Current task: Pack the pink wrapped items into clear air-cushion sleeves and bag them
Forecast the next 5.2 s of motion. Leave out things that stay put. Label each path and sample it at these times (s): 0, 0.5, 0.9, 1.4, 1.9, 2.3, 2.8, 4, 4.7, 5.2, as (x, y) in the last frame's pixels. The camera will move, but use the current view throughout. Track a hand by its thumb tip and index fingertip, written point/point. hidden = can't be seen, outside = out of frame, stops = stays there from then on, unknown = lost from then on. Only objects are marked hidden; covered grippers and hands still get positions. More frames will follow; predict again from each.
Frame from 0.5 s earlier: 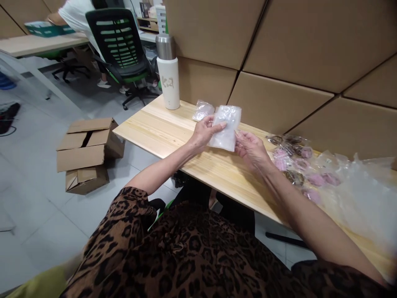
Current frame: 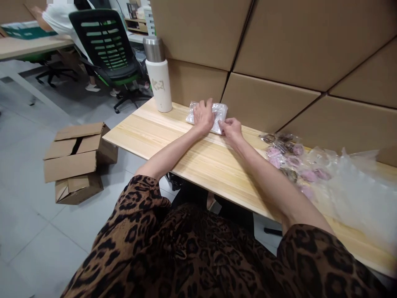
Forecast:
clear air-cushion sleeve: hidden hidden hidden hidden outside (305, 197) (247, 178) (241, 187) stops
pink item in clear wrapper: (275, 155) (275, 155) (275, 155) (275, 155) (275, 155) (275, 155) (276, 156) (272, 152) (270, 149) (247, 173)
left hand: (213, 111)/(213, 103) (220, 124)/(220, 115) (224, 125)/(219, 114) (238, 127)/(236, 113) (286, 178)/(287, 157) (232, 172)/(229, 152) (194, 161)/(192, 138) (216, 176)/(216, 156) (225, 178)/(221, 155) (251, 169)/(246, 163)
right hand: (217, 120)/(224, 122) (225, 147)/(223, 139) (338, 184)/(344, 175) (348, 198)/(341, 194) outside/(390, 188) (240, 199)/(226, 194) (270, 160)/(269, 154) (264, 150)/(276, 150) (259, 153)/(267, 134) (246, 177)/(252, 150)

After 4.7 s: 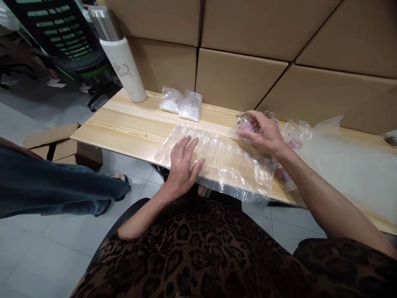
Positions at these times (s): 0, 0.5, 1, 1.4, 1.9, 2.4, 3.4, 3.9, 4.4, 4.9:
clear air-cushion sleeve: (216, 163) (216, 163) (216, 163) (216, 163) (216, 163) (216, 163) (221, 167) (223, 169) (220, 172) (214, 169)
pink item in clear wrapper: (246, 127) (221, 153) (220, 154) (215, 157) (211, 155) (215, 158) (234, 143) (210, 143) (208, 149) (213, 152)
left hand: (204, 161)/(198, 140) (223, 148)/(221, 144) (213, 149)/(214, 150) (211, 150)/(212, 150) (209, 151)/(209, 151) (210, 157)/(214, 155) (173, 149)/(169, 152) (178, 151)/(173, 151) (188, 136)/(194, 151) (208, 150)/(199, 137)
right hand: (237, 133)/(242, 113) (221, 157)/(222, 128) (218, 161)/(220, 148) (220, 161)/(216, 155) (220, 159)/(224, 164) (217, 166)/(215, 156) (229, 143)/(239, 146) (206, 139)/(216, 140) (201, 145)/(207, 147) unknown

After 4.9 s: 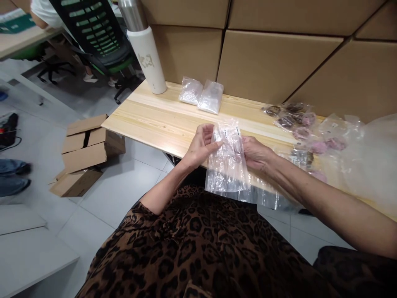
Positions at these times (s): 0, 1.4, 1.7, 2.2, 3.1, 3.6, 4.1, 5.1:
clear air-cushion sleeve: (231, 164) (236, 167) (242, 164) (247, 163) (241, 148) (234, 146) (253, 145) (254, 155)
pink item in clear wrapper: (231, 146) (228, 149) (239, 150) hidden hidden hidden hidden hidden
left hand: (226, 144)/(217, 129) (232, 128)/(234, 138) (234, 139)/(232, 140) (252, 140)/(247, 142) (245, 127)/(232, 125) (232, 132)/(230, 125) (255, 128)/(255, 116) (251, 121)/(250, 122)

